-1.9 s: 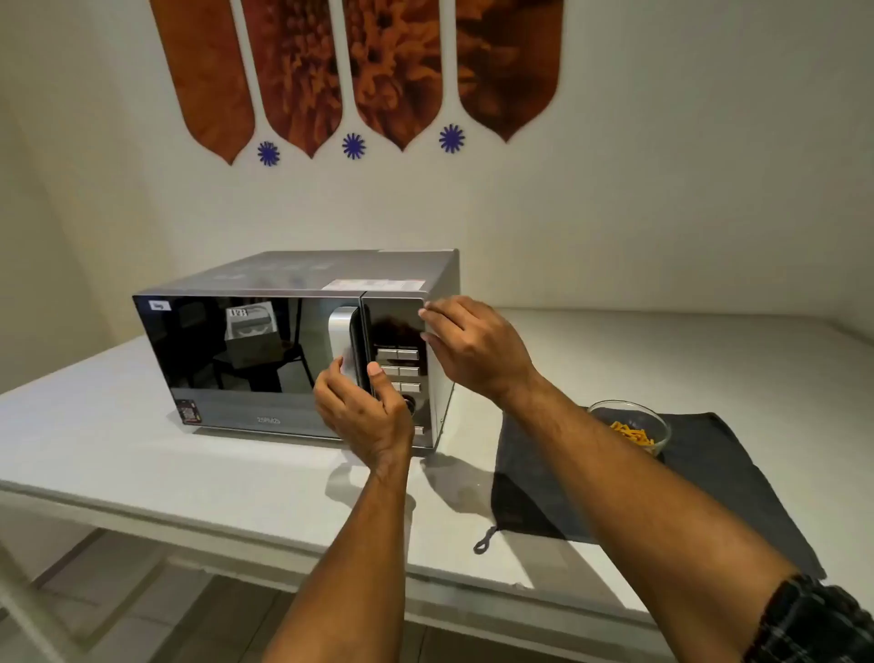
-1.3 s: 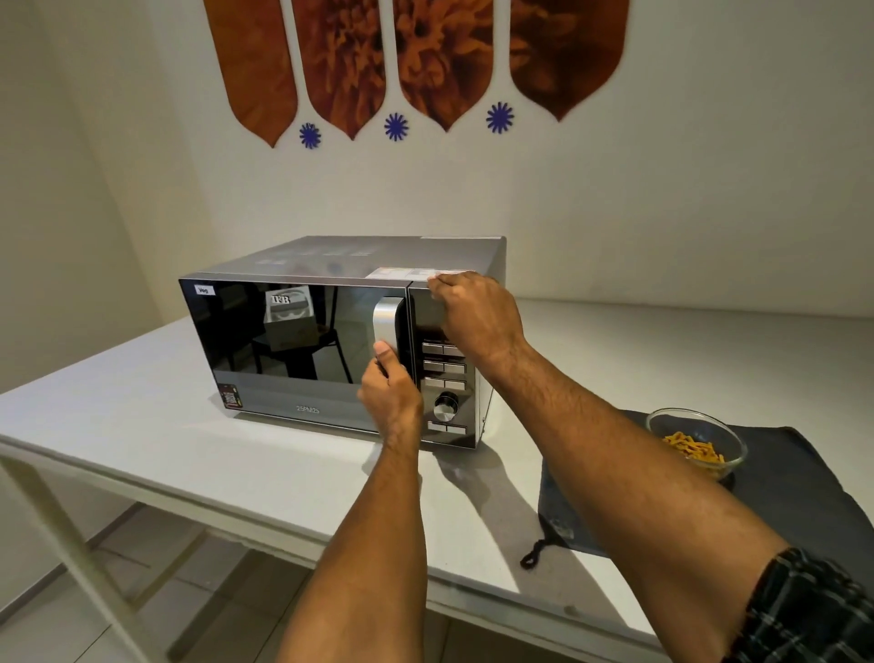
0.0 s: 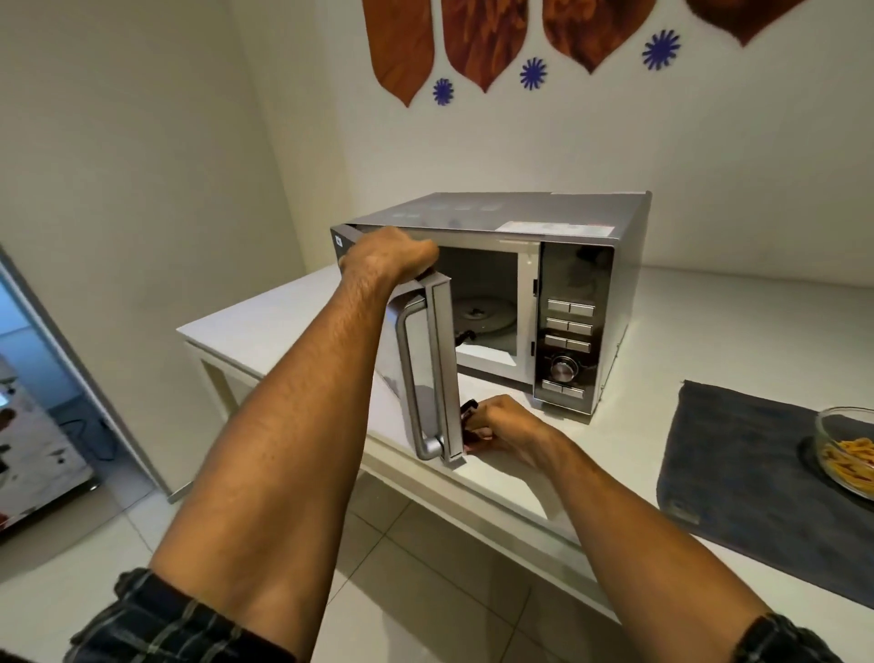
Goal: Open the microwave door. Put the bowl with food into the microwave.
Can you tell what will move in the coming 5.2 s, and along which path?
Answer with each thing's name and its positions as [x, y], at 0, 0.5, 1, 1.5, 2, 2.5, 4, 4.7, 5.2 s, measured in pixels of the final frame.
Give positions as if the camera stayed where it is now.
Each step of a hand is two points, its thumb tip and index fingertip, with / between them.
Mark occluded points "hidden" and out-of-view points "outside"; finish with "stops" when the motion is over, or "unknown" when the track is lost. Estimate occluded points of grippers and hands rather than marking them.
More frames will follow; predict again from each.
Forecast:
microwave door with silver handle: [392, 342] [346, 354] [292, 347] [271, 335] [264, 334] [257, 340] stops
glass bowl of orange food: [852, 452] hidden hidden hidden hidden hidden outside [739, 440] [526, 416]
left hand: [424, 255]/[408, 271] [331, 271]/[331, 290] [280, 272]/[277, 280] [243, 269]/[234, 289] [234, 269]/[222, 285] [332, 288]/[341, 298] [840, 395]/[841, 432] [684, 385]/[698, 402] [476, 371]/[500, 385]
right hand: [467, 430]/[456, 433] [385, 427]/[375, 439] [309, 427]/[290, 438] [261, 408]/[254, 415] [244, 404]/[240, 412] [357, 384]/[369, 376] outside [806, 422]/[760, 426] [566, 392]/[547, 400]

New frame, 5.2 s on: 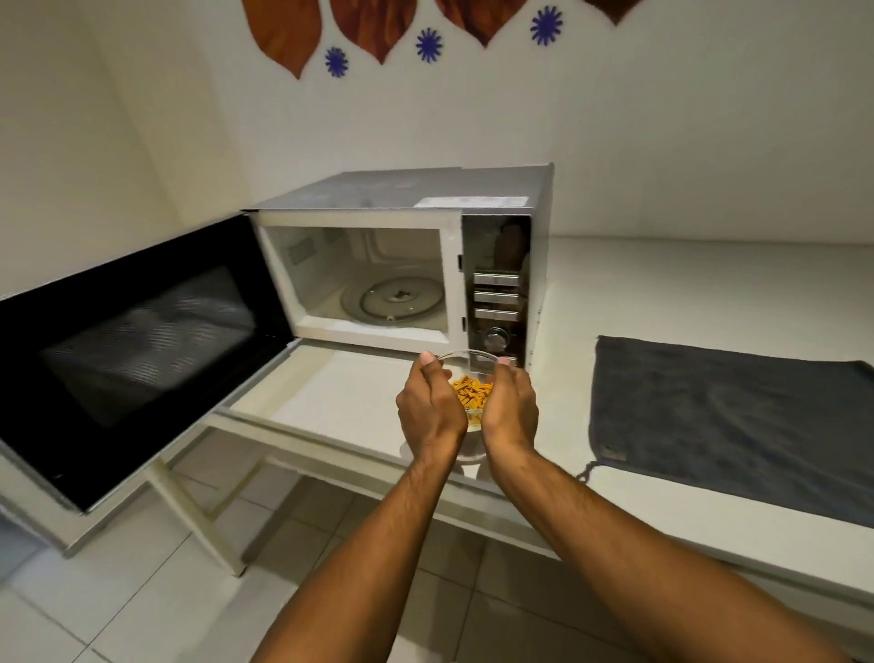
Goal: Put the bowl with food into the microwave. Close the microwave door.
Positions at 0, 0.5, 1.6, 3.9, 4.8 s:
microwave door with silver handle: [148, 346] [148, 346] [148, 346] [275, 355] [337, 319]
glass bowl of orange food: [470, 390] [361, 328] [387, 277] [391, 276] hidden
left hand: [415, 353]/[439, 363] [320, 299]/[349, 311] [369, 249]/[388, 266] [270, 247]/[268, 269] [324, 222]/[339, 235]
right hand: [503, 361]/[485, 371] [390, 309]/[385, 320] [413, 252]/[419, 266] [328, 425]/[321, 437] [362, 249]/[357, 240]

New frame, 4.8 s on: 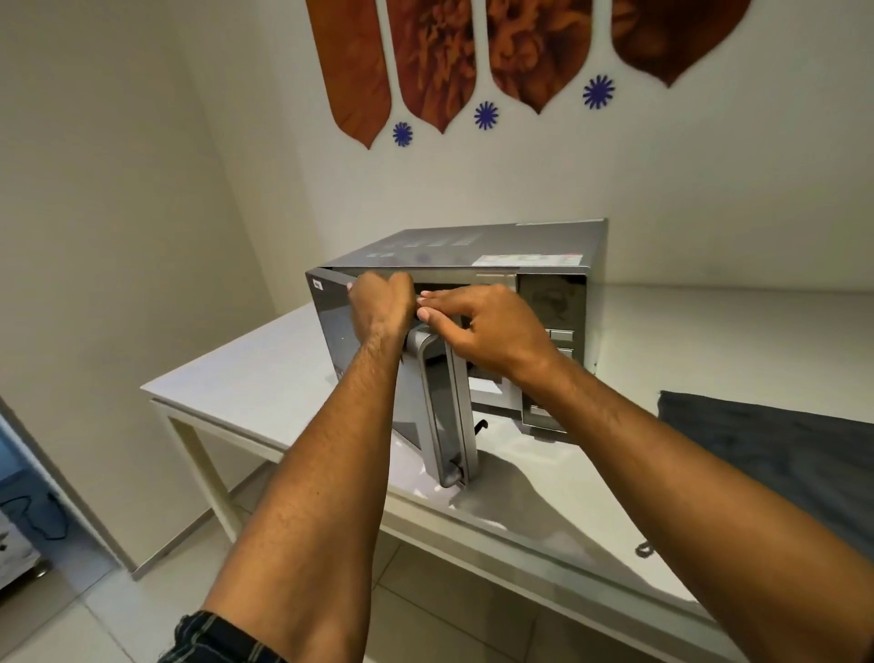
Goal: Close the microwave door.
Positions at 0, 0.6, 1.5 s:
microwave door with silver handle: [396, 366] [403, 348] [411, 340]
left hand: [391, 282]/[404, 293] [448, 299]/[479, 326] [482, 291]/[508, 315]
right hand: [426, 309]/[421, 300] [482, 288]/[527, 274] [515, 277]/[544, 281]

